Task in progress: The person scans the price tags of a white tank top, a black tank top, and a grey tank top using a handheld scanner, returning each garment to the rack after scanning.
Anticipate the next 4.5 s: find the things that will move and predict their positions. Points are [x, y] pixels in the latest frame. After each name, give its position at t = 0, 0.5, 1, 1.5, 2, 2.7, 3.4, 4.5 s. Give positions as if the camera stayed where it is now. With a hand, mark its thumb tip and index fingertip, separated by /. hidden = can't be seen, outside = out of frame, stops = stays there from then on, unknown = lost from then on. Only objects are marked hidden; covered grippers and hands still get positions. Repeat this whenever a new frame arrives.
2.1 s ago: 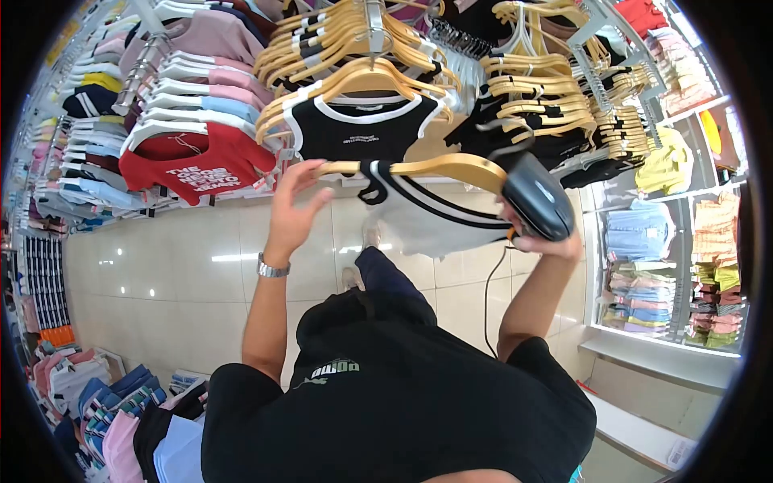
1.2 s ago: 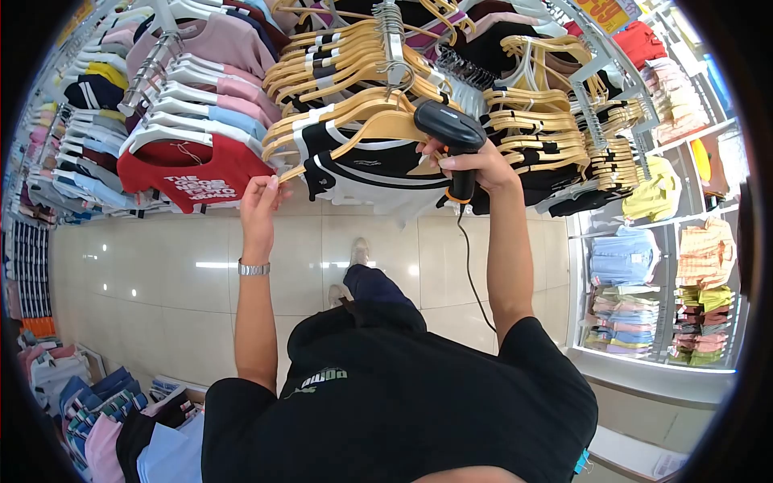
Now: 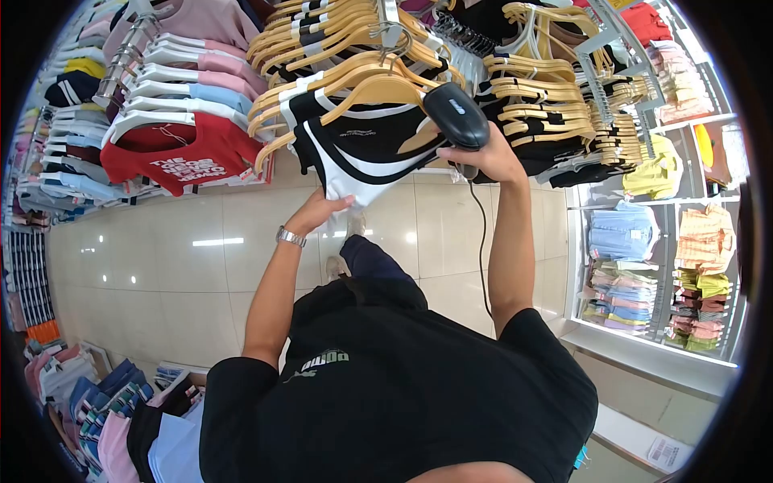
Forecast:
black handheld barcode scanner: [457, 120] [443, 222] [430, 245] [446, 247] [468, 228] [435, 235] [412, 261] [451, 235]
white black-trimmed tank top on wooden hanger: [362, 179] [357, 204] [359, 222] stops
left hand: [352, 198]/[348, 184] [330, 202]/[348, 193] [325, 226]/[335, 210] [308, 232]/[312, 221] [276, 225]/[282, 217] [300, 230]/[311, 225] [308, 256]/[317, 256] [287, 244]/[293, 243]
right hand: [442, 158]/[438, 129] [431, 252]/[427, 219] [420, 277]/[412, 244] [435, 276]/[428, 238] [454, 243]/[455, 210] [425, 258]/[420, 229] [407, 288]/[398, 260] [442, 259]/[439, 248]

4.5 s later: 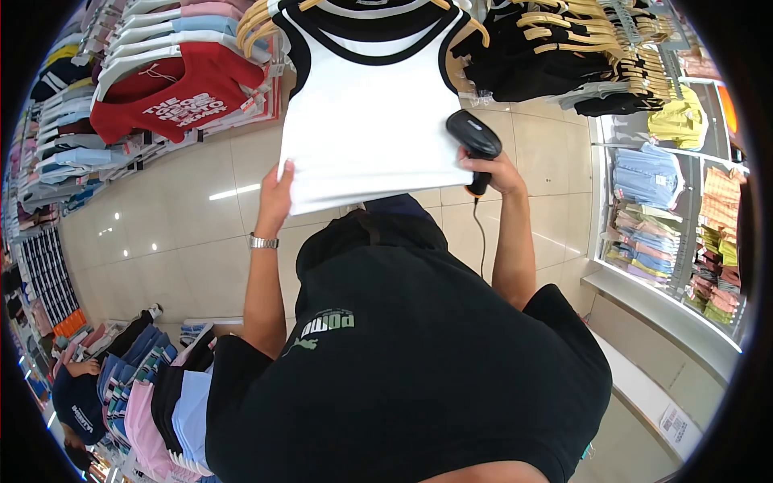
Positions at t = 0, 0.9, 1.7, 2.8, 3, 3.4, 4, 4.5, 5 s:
black handheld barcode scanner: [475, 139] [407, 184] [451, 146] [464, 140] [450, 144] [429, 146] [421, 150] [424, 146] [432, 176]
white black-trimmed tank top on wooden hanger: [370, 121] [367, 127] [362, 120] [365, 120] [366, 119] [376, 101] [397, 77] [398, 70] [420, 138]
left hand: [290, 161]/[298, 161] [330, 194]/[331, 185] [283, 167]/[298, 170] [285, 169]/[295, 170] [299, 172]/[307, 172] [301, 158]/[296, 153] outside outside [358, 141]/[364, 143]
right hand: [466, 166]/[462, 154] [407, 210]/[398, 194] [444, 172]/[431, 145] [457, 165]/[450, 151] [445, 171]/[433, 147] [423, 175]/[416, 157] [417, 179]/[416, 164] [418, 174]/[418, 159] [425, 199]/[432, 177]

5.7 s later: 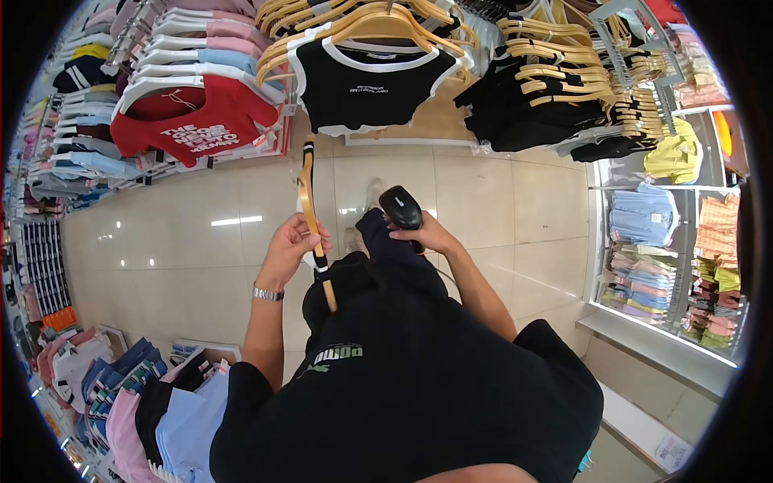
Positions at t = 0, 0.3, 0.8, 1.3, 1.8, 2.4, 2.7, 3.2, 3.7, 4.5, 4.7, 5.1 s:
black handheld barcode scanner: [401, 209] [412, 208] [498, 171] [482, 174] [448, 163] [429, 128] [441, 130] [451, 150] [452, 170] [488, 165] [482, 167] [457, 192]
white black-trimmed tank top on wooden hanger: [309, 211] [321, 199] [422, 121] [387, 100] [411, 109] [380, 102] [379, 108] [389, 133] [386, 143] [393, 168] [394, 164] [384, 166]
left hand: [319, 237]/[318, 226] [342, 217]/[335, 200] [401, 81]/[406, 77] [445, 43]/[438, 48] [436, 54]/[429, 54] [366, 87]/[349, 81] [338, 118]/[314, 109] [343, 129]/[327, 121] [368, 181]/[361, 174] [313, 205]/[319, 210] [332, 203]/[334, 210] [374, 232]/[365, 231]
right hand: [395, 238]/[389, 218] [405, 241]/[393, 211] [480, 186]/[477, 169] [467, 192]/[464, 175] [441, 186]/[443, 161] [419, 155]/[422, 132] [430, 154]/[426, 129] [442, 180]/[435, 152] [445, 200]/[434, 168] [477, 185]/[473, 170] [475, 193]/[468, 173] [454, 219]/[445, 199]

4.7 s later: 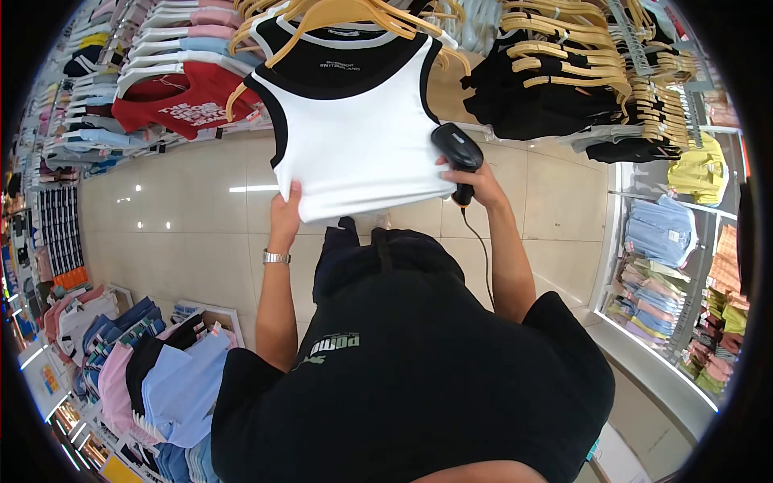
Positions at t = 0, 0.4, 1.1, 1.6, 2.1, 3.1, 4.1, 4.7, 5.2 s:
black handheld barcode scanner: [458, 151] [430, 176] [437, 177] [433, 190] [434, 195] [450, 171] [470, 173] [427, 182] [434, 173]
white black-trimmed tank top on wooden hanger: [360, 142] [353, 144] [353, 149] [356, 160] [355, 161] [359, 157] [346, 161] [349, 156] [350, 148]
left hand: [296, 180]/[304, 187] [339, 211]/[335, 210] [306, 206]/[318, 205] [319, 230]/[325, 224] [306, 231]/[316, 227] [287, 213]/[297, 208] [257, 218]/[267, 216] [292, 218]/[299, 214] [311, 226]/[313, 216]
right hand: [447, 178]/[442, 157] [423, 205]/[416, 182] [430, 205]/[421, 171] [428, 221]/[418, 192] [430, 222]/[419, 195] [438, 200]/[433, 174] [457, 199]/[451, 166] [426, 210]/[411, 185] [430, 198]/[421, 181]

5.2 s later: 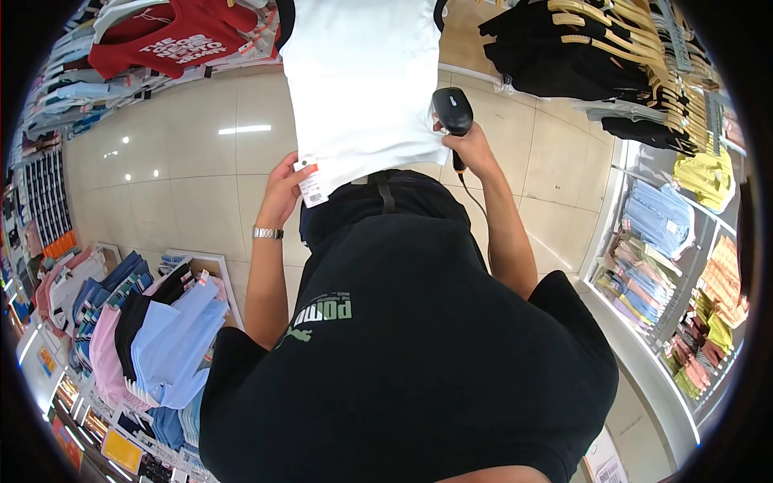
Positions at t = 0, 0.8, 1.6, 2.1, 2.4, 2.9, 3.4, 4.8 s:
black handheld barcode scanner: [453, 115] [412, 136] [394, 157] [392, 158] [392, 159] [394, 146] [403, 116] [492, 37]
white black-trimmed tank top on wooden hanger: [360, 78] [359, 44] [356, 45] [354, 44] [354, 44] [356, 28] [357, 15] outside
left hand: [309, 164]/[312, 153] [356, 116]/[355, 108] [355, 112]/[354, 103] [354, 114]/[353, 105] [354, 114]/[354, 108] [348, 118]/[345, 111] [322, 94]/[318, 88] [393, 46]/[398, 40]
right hand: [446, 140]/[438, 122] [408, 165]/[412, 163] [396, 185]/[403, 184] [393, 185]/[401, 184] [394, 186]/[402, 185] [396, 175]/[399, 166] [400, 145]/[406, 137] [402, 20]/[466, 10]

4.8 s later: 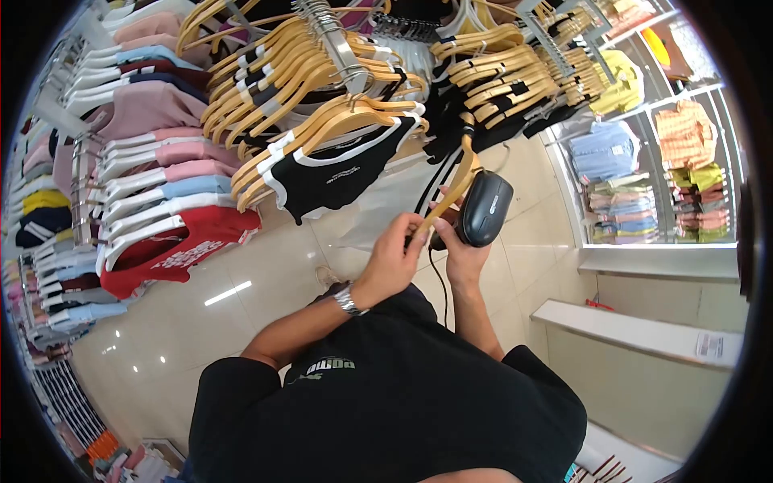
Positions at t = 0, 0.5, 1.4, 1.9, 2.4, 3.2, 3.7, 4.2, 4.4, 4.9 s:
black handheld barcode scanner: [484, 208] [546, 208] [540, 98] [430, 66] [385, 67] [414, 35] [371, 65] [442, 56] [469, 73] [537, 122]
white black-trimmed tank top on wooden hanger: [405, 199] [453, 204] [473, 118] [391, 89] [359, 94] [375, 108] stops
black tank top on wooden hanger: hidden hidden hidden [358, 70] [358, 70] [349, 65] [345, 70] [391, 64] [419, 78] [462, 120]
left hand: [427, 232]/[424, 224] [376, 153]/[362, 133] [354, 143]/[334, 119] [357, 147]/[347, 115] [370, 135]/[347, 110] [363, 130]/[329, 93] [362, 135]/[340, 104] [352, 137]/[341, 98] [351, 142]/[340, 103] [350, 137]/[334, 101]
right hand: [434, 220]/[458, 189] [510, 217]/[520, 200] [522, 119]/[520, 82] [435, 98]/[409, 68] [401, 101]/[364, 72] [396, 68]/[394, 52] [375, 82]/[367, 52] [421, 77]/[432, 60] [444, 94]/[456, 80] [507, 131]/[522, 118]

